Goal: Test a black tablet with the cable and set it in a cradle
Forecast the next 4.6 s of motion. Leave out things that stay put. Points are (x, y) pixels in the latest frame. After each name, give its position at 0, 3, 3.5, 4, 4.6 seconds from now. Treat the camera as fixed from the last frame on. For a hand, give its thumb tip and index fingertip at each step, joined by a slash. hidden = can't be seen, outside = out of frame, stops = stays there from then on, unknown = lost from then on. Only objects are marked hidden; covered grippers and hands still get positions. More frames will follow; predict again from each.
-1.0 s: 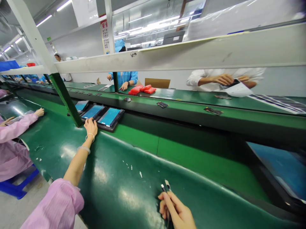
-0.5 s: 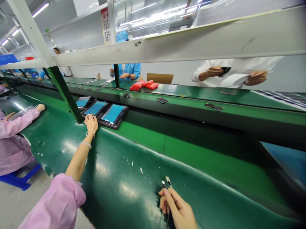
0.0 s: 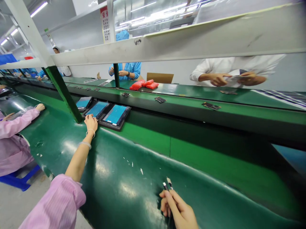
black tablet with blue screen: (98, 109) (113, 117) stops
right hand: (165, 192)/(159, 198) (160, 193)/(157, 199) stops

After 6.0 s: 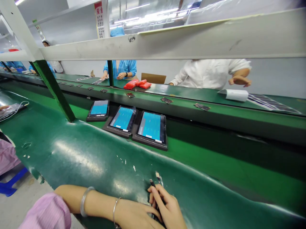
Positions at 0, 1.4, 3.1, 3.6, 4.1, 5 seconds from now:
black USB cables: (156, 193) (161, 200) (162, 202) (160, 200) (161, 202) (162, 203)
black tablet with blue screen: (122, 119) (141, 123) (259, 160) stops
black tablet with blue and grey screen: (99, 109) (99, 109) (114, 113) (117, 113) (120, 114) (127, 116)
left hand: outside (130, 137)/(131, 131) (99, 121)/(94, 117) (106, 122)/(99, 114) (110, 123)/(104, 114) (114, 126)/(109, 115)

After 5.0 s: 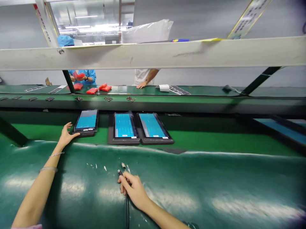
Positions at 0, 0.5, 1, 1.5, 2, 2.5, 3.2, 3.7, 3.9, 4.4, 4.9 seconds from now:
black tablet with blue and grey screen: (87, 120) (89, 121) (104, 122) stops
left hand: (80, 134)/(72, 123) (81, 136)/(74, 123) (107, 168)/(114, 163) (136, 220)/(139, 214) (135, 217)/(140, 217) (134, 221)/(139, 216) (130, 218)/(137, 214) stops
right hand: (119, 175)/(119, 185) (119, 176)/(119, 185) (120, 177)/(120, 186) (119, 179)/(123, 189) (119, 180)/(124, 189) (120, 180)/(124, 188) (119, 178)/(126, 187) (119, 177)/(125, 187) (119, 177)/(123, 187) stops

